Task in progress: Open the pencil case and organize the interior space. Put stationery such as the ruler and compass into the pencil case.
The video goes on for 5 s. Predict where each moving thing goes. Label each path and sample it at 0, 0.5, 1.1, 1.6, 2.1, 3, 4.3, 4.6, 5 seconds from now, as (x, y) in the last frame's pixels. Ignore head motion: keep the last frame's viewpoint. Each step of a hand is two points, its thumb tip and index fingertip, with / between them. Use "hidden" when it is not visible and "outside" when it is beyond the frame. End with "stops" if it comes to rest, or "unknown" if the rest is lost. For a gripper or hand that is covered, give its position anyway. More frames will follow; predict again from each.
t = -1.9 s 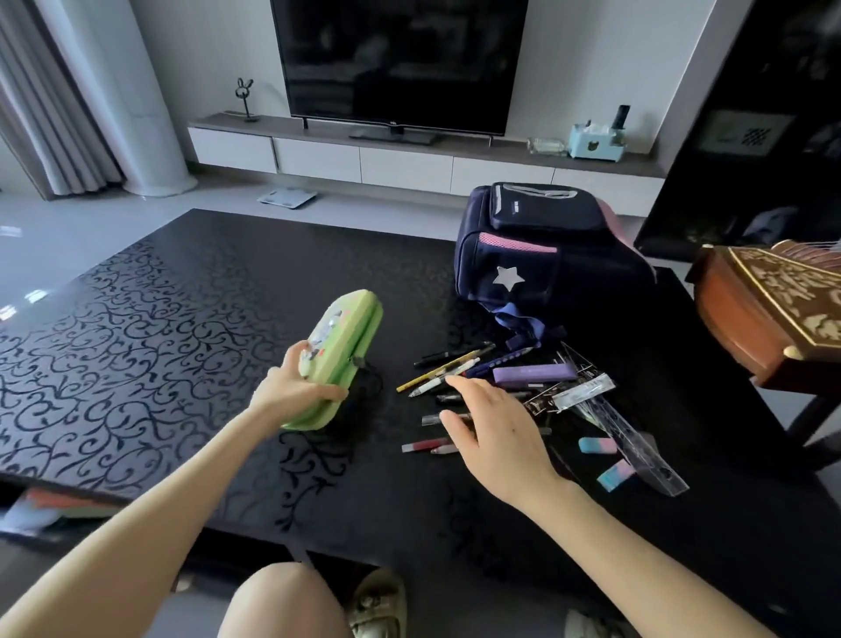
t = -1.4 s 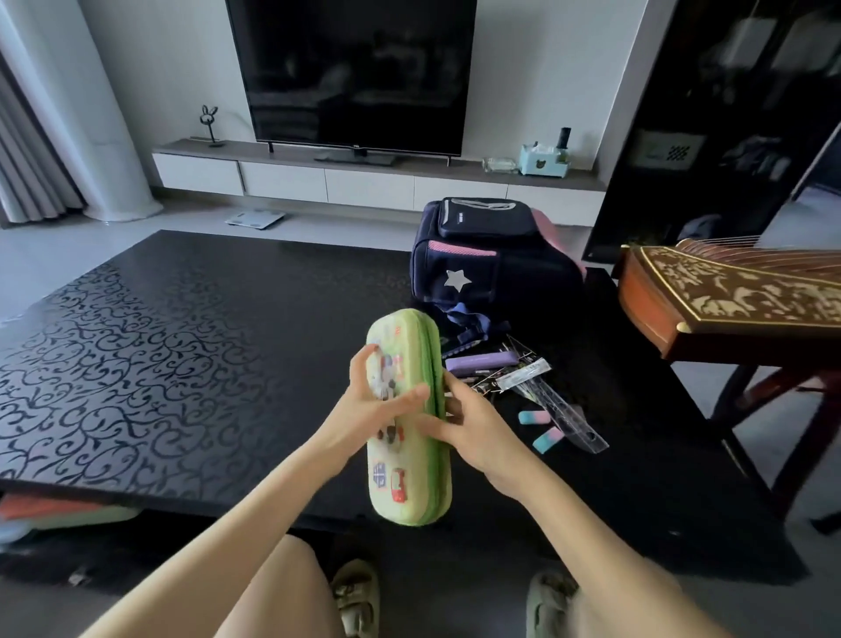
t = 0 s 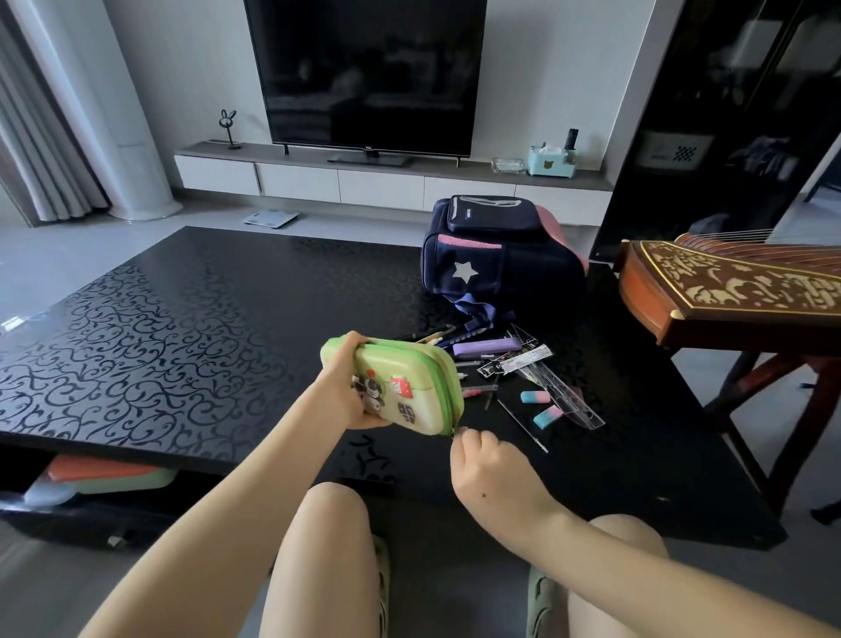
green pencil case: (394, 384) (394, 393) (428, 450) (411, 437) (408, 425) (419, 418) stops
clear stencil ruler: (572, 399) (572, 399) (572, 399) (572, 399) (572, 399) (557, 394) (573, 410) (537, 407) (431, 434)
left hand: (387, 342)/(393, 369) (430, 392)/(407, 305) (452, 455)/(480, 407) (416, 421)/(439, 395) (422, 364)/(434, 353) (433, 429)/(437, 414) (430, 454)/(434, 427) (416, 460)/(421, 428) (393, 392)/(387, 394)
right hand: (487, 463)/(480, 462) (519, 401)/(515, 396) (498, 456)/(498, 413) (449, 399)/(439, 377) (445, 364)/(444, 354) (549, 406)/(570, 411) (607, 443)/(603, 432) (572, 438)/(564, 422) (491, 433)/(476, 429)

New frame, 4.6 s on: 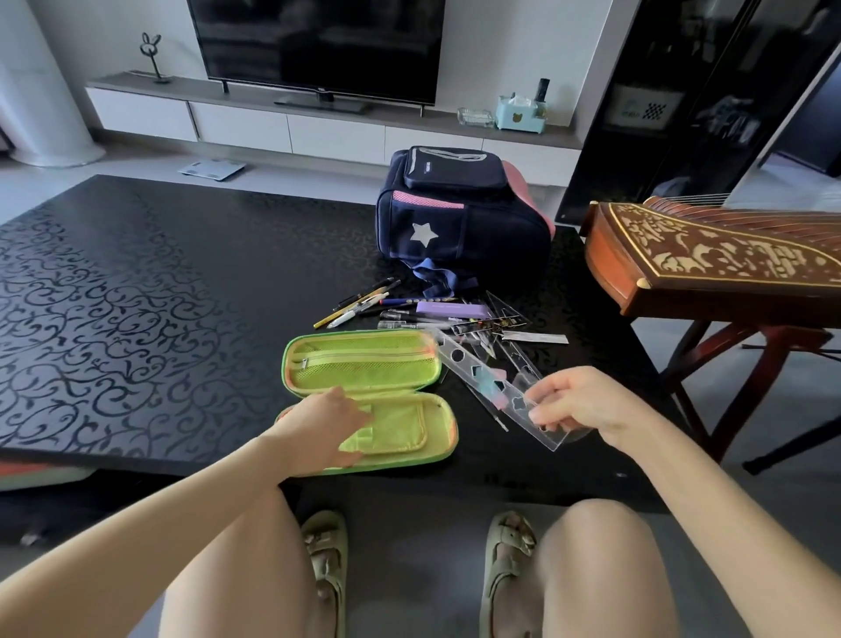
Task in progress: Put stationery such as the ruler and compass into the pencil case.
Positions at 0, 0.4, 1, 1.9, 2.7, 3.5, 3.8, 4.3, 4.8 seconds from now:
clear stencil ruler: (497, 388) (382, 418) (361, 434) (362, 443) (362, 443) hidden hidden hidden hidden
clear straight ruler: (522, 360) (522, 360) (522, 360) (519, 364) (384, 418) (381, 426) (378, 436) stops
left hand: (365, 448)/(372, 411) (338, 375)/(332, 376) (340, 369)/(337, 367) (345, 383)/(353, 369) (332, 390)/(342, 383) (350, 403)/(346, 378) (345, 406)/(346, 378) (355, 384)/(351, 374) (416, 329)/(417, 328)
right hand: (533, 423)/(524, 405) (447, 416)/(430, 414) (388, 449)/(390, 426) (532, 393)/(538, 389) (436, 424)/(426, 413) (392, 451)/(391, 447) (395, 452)/(388, 421) (459, 361)/(456, 358) (489, 338)/(490, 339)

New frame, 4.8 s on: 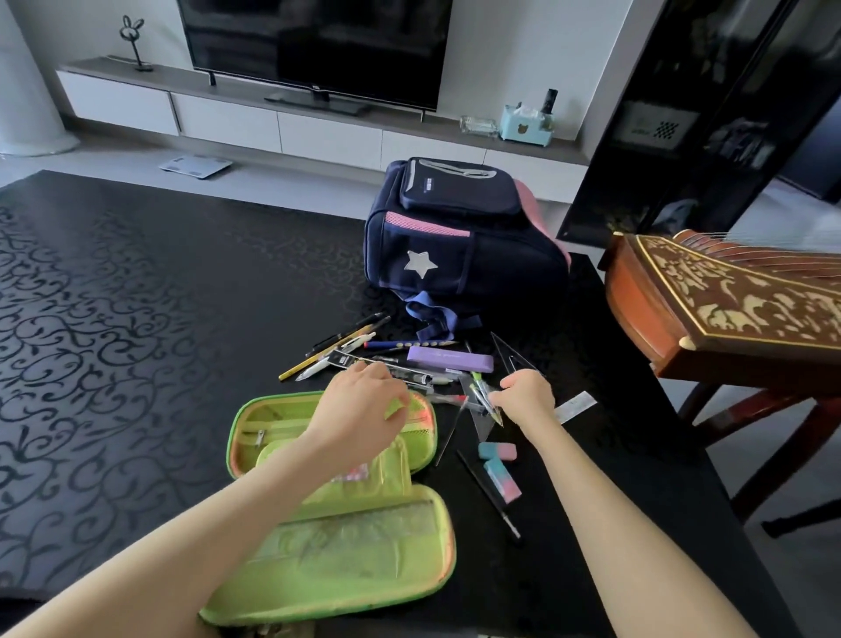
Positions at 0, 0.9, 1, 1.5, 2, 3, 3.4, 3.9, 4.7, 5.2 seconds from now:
green pencil case: (335, 500) (335, 500) (335, 500) (336, 491) (341, 484) (335, 489) (333, 486) (338, 480) (364, 467) (377, 481)
clear triangular set square: (511, 359) (514, 368) (517, 366) (376, 530) (358, 534) (358, 534) (358, 534) hidden hidden hidden
thin black pen refills: (489, 497) (489, 497) (489, 497) hidden hidden (504, 458) (505, 458) (501, 491) (489, 450) (297, 411)
left hand: (409, 399)/(410, 394) (460, 376)/(457, 373) (453, 375)/(453, 373) (294, 467)/(300, 462) (310, 521)/(313, 450) (313, 523)/(310, 454) (329, 480)/(309, 423) (331, 595)/(340, 548) (262, 445)/(261, 430) (272, 429)/(261, 419)
right hand: (497, 398)/(497, 397) (507, 376)/(537, 367) (512, 373)/(536, 367) (401, 510)/(392, 502) (422, 475)/(417, 478) (503, 430)/(513, 417) (504, 421)/(514, 449) (506, 508)/(523, 502) (514, 489)/(502, 478) (280, 426)/(307, 432)

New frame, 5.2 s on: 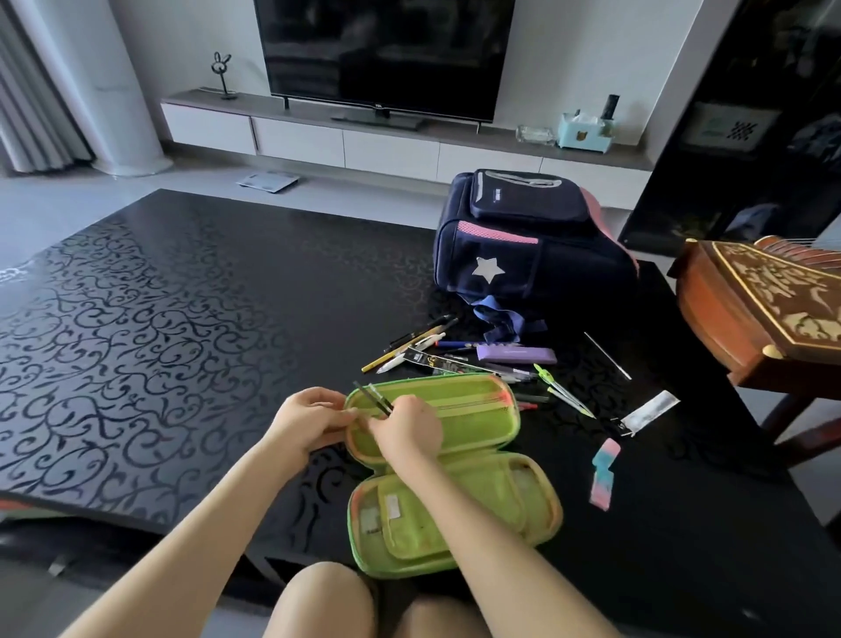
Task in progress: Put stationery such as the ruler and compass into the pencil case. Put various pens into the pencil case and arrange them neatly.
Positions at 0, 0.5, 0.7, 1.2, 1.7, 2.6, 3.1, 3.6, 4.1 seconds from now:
green pencil case: (447, 471) (438, 470) (434, 471) (436, 480) stops
thin black pen refills: (378, 400) (466, 398) (506, 409) (465, 393) (444, 423) hidden hidden hidden hidden
thin white pen refill: (607, 355) (607, 355) (607, 355) (607, 355) (607, 355) (565, 342) hidden hidden hidden
green and silver compass: (564, 392) (564, 392) (564, 392) (564, 392) (564, 392) (564, 392) (552, 380) (498, 375) (442, 424)
left hand: (360, 414)/(351, 404) (355, 408)/(355, 393) (350, 399)/(360, 386) (433, 422)/(421, 408) (418, 445)/(409, 440) (427, 435)/(422, 432) (410, 441)/(410, 437) (409, 436)/(410, 438) (406, 435)/(411, 434)
right hand: (366, 412)/(389, 419) (481, 405)/(481, 418) (513, 413)/(526, 419) (481, 390)/(473, 384) (451, 396)/(435, 390) (581, 372)/(580, 372) (550, 372)/(552, 374) (499, 393)/(508, 392) (476, 361)/(486, 386)

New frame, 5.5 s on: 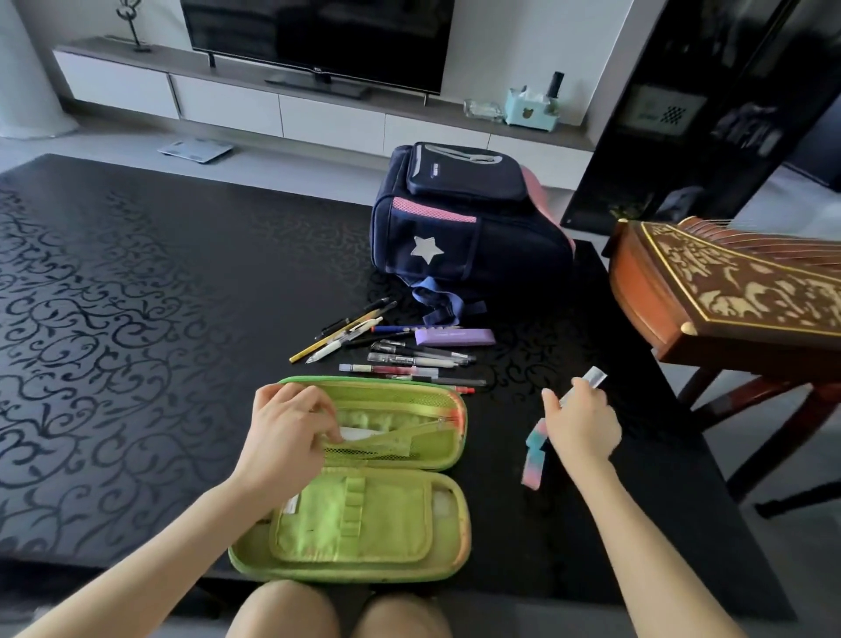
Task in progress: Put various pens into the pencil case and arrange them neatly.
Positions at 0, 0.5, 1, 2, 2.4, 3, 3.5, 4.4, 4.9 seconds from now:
white refill packet: (582, 388) (534, 380) (477, 423) (347, 403) (355, 407) (355, 407) hidden hidden (379, 428)
purple rectangular box: (455, 337) (455, 337) (455, 337) (455, 337) (446, 335) (425, 353) (364, 402) (346, 411) (354, 439)
left hand: (303, 440)/(337, 447) (316, 423)/(334, 436) (341, 397)/(326, 384) (329, 378)/(336, 382) (341, 377)/(342, 377) (340, 436)/(333, 408) (345, 424)/(327, 387) (347, 404)/(309, 421) (342, 418)/(350, 398)
right hand: (548, 390)/(573, 388) (557, 402)/(552, 402) (493, 407)/(485, 380) (367, 401)/(362, 398) (461, 334)/(456, 313) (446, 372)/(450, 343) (385, 409)/(379, 378) (383, 404)/(380, 400) (456, 365)/(446, 365)

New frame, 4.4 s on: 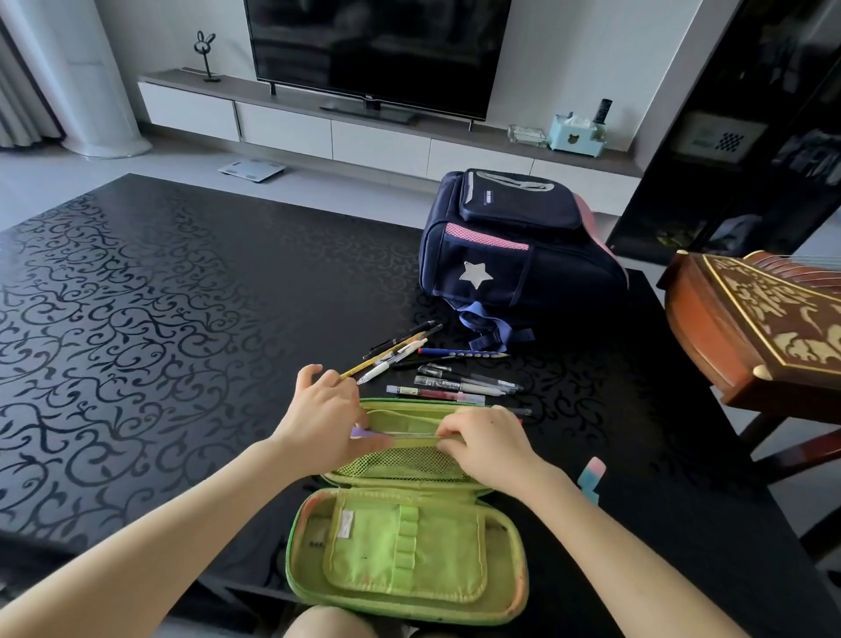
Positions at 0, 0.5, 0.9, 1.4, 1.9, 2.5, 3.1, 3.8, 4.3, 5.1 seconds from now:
green pencil case: (410, 505) (416, 513) (414, 523) (414, 516) (412, 506) stops
purple rectangular box: (394, 435) (405, 466) (417, 486) (408, 469) (410, 436) (397, 445) stops
translucent pen with red tip: hidden (468, 412) (462, 414) (462, 422) (455, 486) (416, 502) (360, 535) (437, 598) (396, 597) (396, 597)
black gel pen: hidden (491, 414) (491, 414) (491, 414) (491, 414) (491, 414) (491, 414) (491, 414) (492, 409) (436, 528)
left hand: (400, 430)/(358, 442) (394, 443)/(402, 423) (376, 475)/(385, 447) (383, 448)/(397, 431) (377, 431)/(380, 430) (370, 489)/(375, 487) (345, 527)/(349, 529) (429, 592)/(424, 569) (396, 457)/(400, 461) (332, 510)/(337, 508)
right hand: (432, 431)/(428, 426) (511, 397)/(500, 396) (491, 420)/(494, 410) (496, 428)/(499, 432) (500, 500)/(500, 502) (470, 518)/(461, 518) (451, 510)/(444, 507) (454, 513)/(449, 513) (513, 412)/(512, 406) (467, 516)/(467, 502)

